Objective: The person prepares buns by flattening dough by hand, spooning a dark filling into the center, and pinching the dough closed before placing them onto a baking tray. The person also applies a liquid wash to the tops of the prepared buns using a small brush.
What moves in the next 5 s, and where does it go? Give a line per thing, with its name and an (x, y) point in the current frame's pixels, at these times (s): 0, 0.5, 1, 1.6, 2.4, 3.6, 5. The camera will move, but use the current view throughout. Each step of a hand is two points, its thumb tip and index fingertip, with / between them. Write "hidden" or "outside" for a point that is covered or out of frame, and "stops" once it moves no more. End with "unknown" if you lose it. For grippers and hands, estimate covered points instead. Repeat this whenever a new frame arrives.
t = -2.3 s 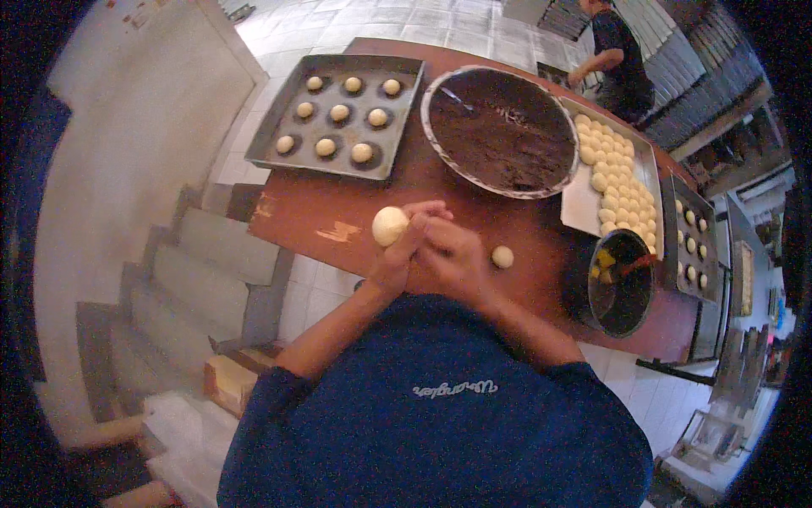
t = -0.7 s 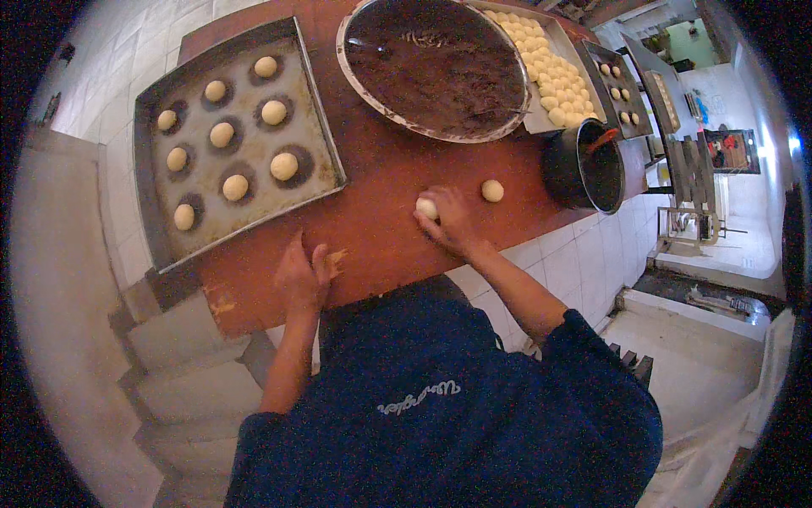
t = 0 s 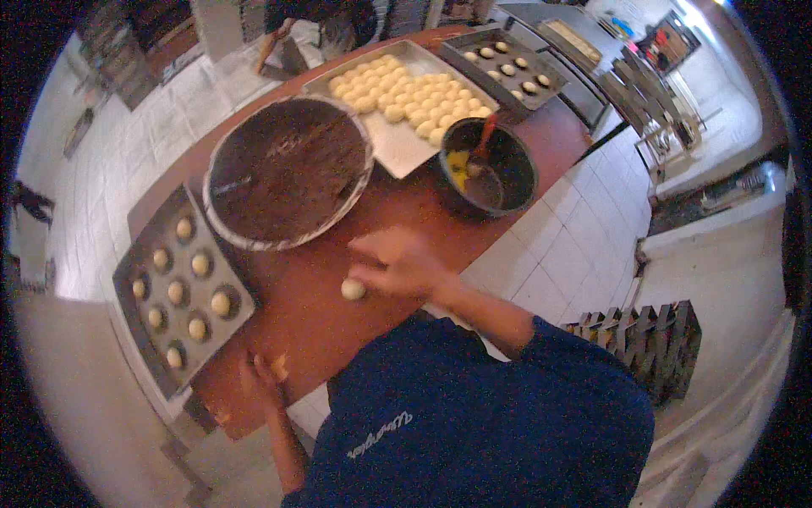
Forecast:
red-handled pastry brush: (481, 149) (459, 157) (459, 168) (487, 152) (477, 143) (132, 195) (462, 144)
square metal baking tray: hidden (288, 9) (288, 9) (288, 9) (178, 152) (78, 221) (130, 345)
left hand: (259, 359)/(244, 351) (274, 377)/(254, 369) (283, 383)/(258, 375) (210, 263)/(222, 258) (115, 217)/(128, 195) (223, 401)/(150, 408) (154, 442)/(146, 428)
right hand: (367, 264)/(368, 242) (468, 158)/(470, 153) (461, 176)/(456, 168) (476, 160)/(475, 151) (513, 149)/(500, 136) (171, 211)/(131, 202) (458, 156)/(459, 138)

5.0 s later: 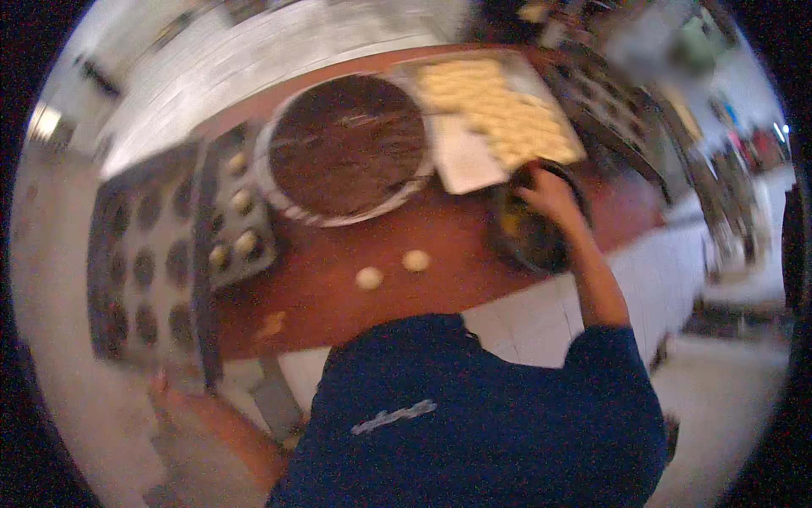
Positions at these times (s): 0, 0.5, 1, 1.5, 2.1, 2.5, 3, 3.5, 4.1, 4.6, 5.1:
round dough bun: (369, 278) (369, 278) (369, 278) (369, 278) (364, 284) (198, 238) stops
round dough bun: (416, 260) (416, 260) (416, 260) (416, 260) (416, 260) (426, 258) (437, 255) (300, 271) (223, 199) stops
square metal baking tray: (150, 264) (176, 223) (196, 212) (196, 212) (182, 221) stops
left hand: (143, 347)/(140, 333) (162, 298)/(160, 274) (181, 280)/(178, 281) (169, 282)/(167, 282) (254, 306)/(245, 301) (263, 302)/(251, 299) (271, 309)/(259, 305) (262, 305)/(251, 299) (272, 304)/(261, 295) (247, 309)/(234, 303) (371, 292)/(345, 260)
right hand: (520, 192)/(529, 173) (457, 262)/(461, 243) (372, 295)/(379, 280) (302, 268)/(310, 263) (359, 295)/(357, 278) (200, 236)/(201, 219) (428, 251)/(439, 241) (295, 280)/(299, 258) (252, 240)/(248, 224) (354, 311)/(362, 272) (378, 315)/(368, 287)

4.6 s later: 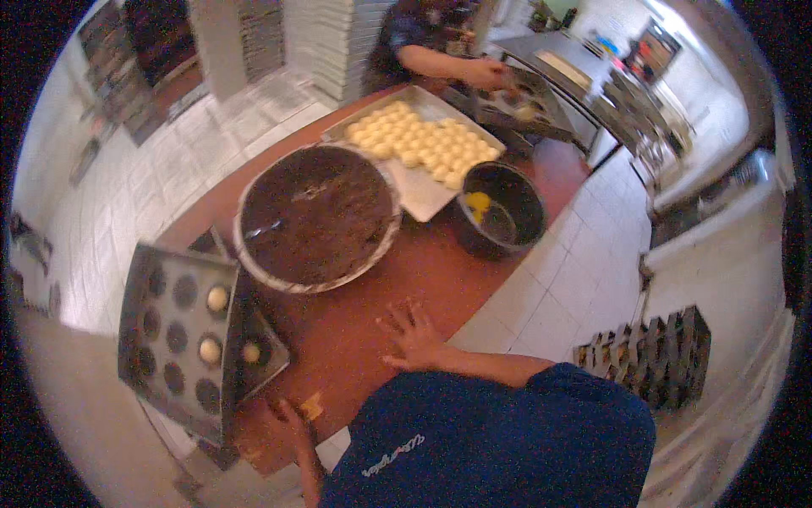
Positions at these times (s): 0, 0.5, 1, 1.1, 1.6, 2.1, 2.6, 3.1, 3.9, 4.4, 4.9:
clump of dough pieces: hidden hidden (449, 152) (449, 152) (430, 162) (457, 137) (419, 239) (352, 354) stops
small dough piece: hidden hidden hidden hidden hidden hidden hidden hidden (329, 338) (297, 410) (292, 410)
filling-coated metal spoon: hidden hidden hidden hidden (389, 252) hidden hidden hidden hidden (386, 214) (309, 225)
left hand: (281, 399)/(264, 399) (393, 336)/(358, 316) (409, 331)/(364, 325) unknown
right hand: (386, 359)/(379, 320) (412, 350)/(390, 332) (455, 190)/(453, 187) (443, 152)/(441, 139) (453, 192)/(419, 165) (467, 121)/(452, 124) (481, 262)/(427, 229) (415, 312)/(402, 279) (381, 353)/(369, 343) (386, 219)/(381, 205) (327, 230)/(308, 227)

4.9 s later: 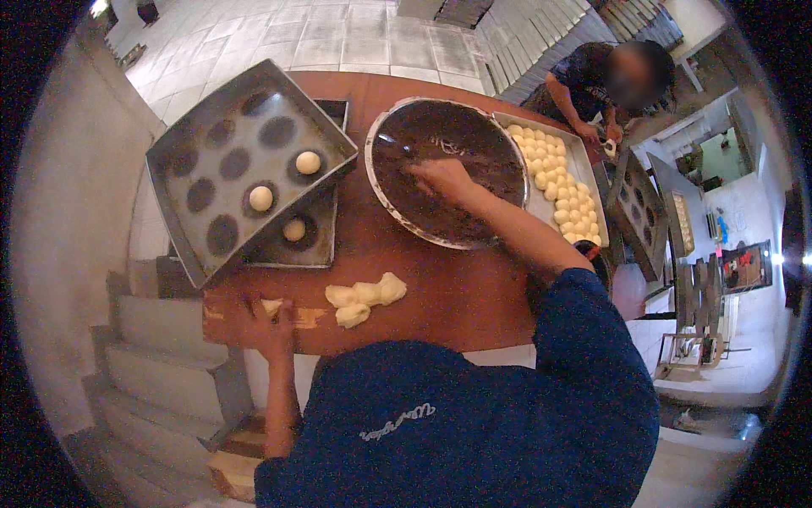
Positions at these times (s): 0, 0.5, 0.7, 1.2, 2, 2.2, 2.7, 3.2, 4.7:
small dough piece: (272, 306) (267, 306) (267, 307) (279, 329) (297, 299) (329, 322) (364, 302) (382, 311) (442, 300)
filling-coated metal spoon: (410, 169) (428, 214) (448, 223) (394, 259) (440, 192) hidden hidden hidden hidden
left hand: (286, 304)/(246, 294) (280, 300)/(246, 297) (271, 307)/(256, 302) (284, 330)/(279, 322) (250, 304)/(289, 280) (303, 323)/(327, 300) (358, 315)/(355, 291) (395, 320)/(379, 287) (264, 305)/(238, 290)
right hand: (425, 185)/(412, 170) (443, 209)/(437, 205) (458, 217)/(449, 217) (422, 276)/(400, 263) (450, 207)/(453, 203) (418, 306)/(421, 300) (374, 322)/(370, 301) (401, 338)/(390, 308) (433, 301)/(436, 283)

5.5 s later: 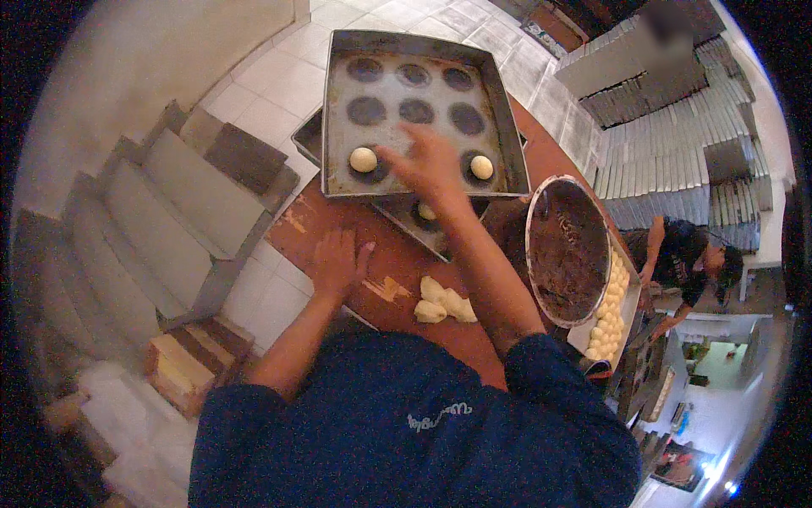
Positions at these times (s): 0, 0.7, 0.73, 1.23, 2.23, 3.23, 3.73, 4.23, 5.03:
round dough bun: (489, 269) (484, 313) (487, 314) (503, 356) (494, 325) (494, 331) (496, 322) (502, 361) (483, 346)
left hand: (371, 245)/(351, 232) (471, 315)/(479, 278) (476, 315)/(484, 278) (495, 366)/(502, 316) (490, 310)/(494, 271) (499, 362)/(481, 295) (523, 324)/(513, 329) (468, 346)/(489, 297) (387, 263)/(369, 222)
right hand: (387, 159)/(403, 141) (510, 331)/(548, 292) (516, 331)/(558, 295) (505, 370)/(513, 332) (494, 333)/(502, 319) (493, 344)/(503, 321) (482, 369)/(485, 350) (490, 361)/(502, 347) (479, 338)/(487, 334)

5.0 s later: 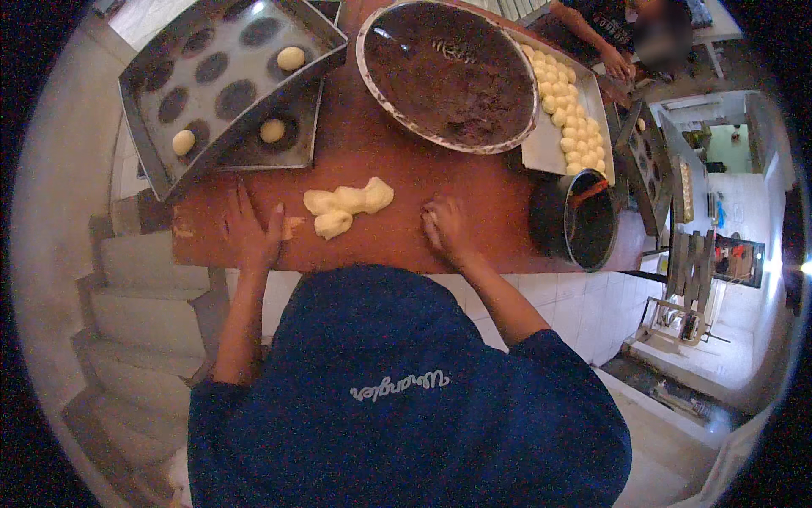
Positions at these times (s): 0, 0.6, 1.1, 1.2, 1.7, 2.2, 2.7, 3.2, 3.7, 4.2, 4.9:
round dough bun: (430, 220) (438, 204) (310, 150) (241, 89) (233, 92) stops
small dough piece: hidden hidden hidden hidden (372, 195) (444, 214) (285, 199) (281, 210) (278, 211) (240, 216) (294, 182)
filling-coated metal spoon: hidden hidden hidden hidden hidden hidden hidden (410, 53) (439, 129) (459, 125) (372, 186)
left hand: (276, 205)/(237, 185) (275, 206)/(238, 186) (282, 208)/(244, 191) (282, 207)/(243, 189) (291, 207)/(256, 194) (352, 234)/(346, 198) (296, 203)/(279, 171) (287, 213)/(262, 188) (285, 215)/(262, 191) (241, 219)/(238, 203) (254, 173)/(285, 154)
right hand: (422, 214)/(429, 205) (445, 174)/(466, 158) (306, 158)/(305, 138) (238, 104)/(238, 81) (344, 157)/(341, 134) (440, 219)/(446, 209) (464, 115)/(469, 105) (429, 70)/(419, 61) (450, 124)/(442, 126) (467, 113)/(458, 122) (400, 208)/(391, 185)

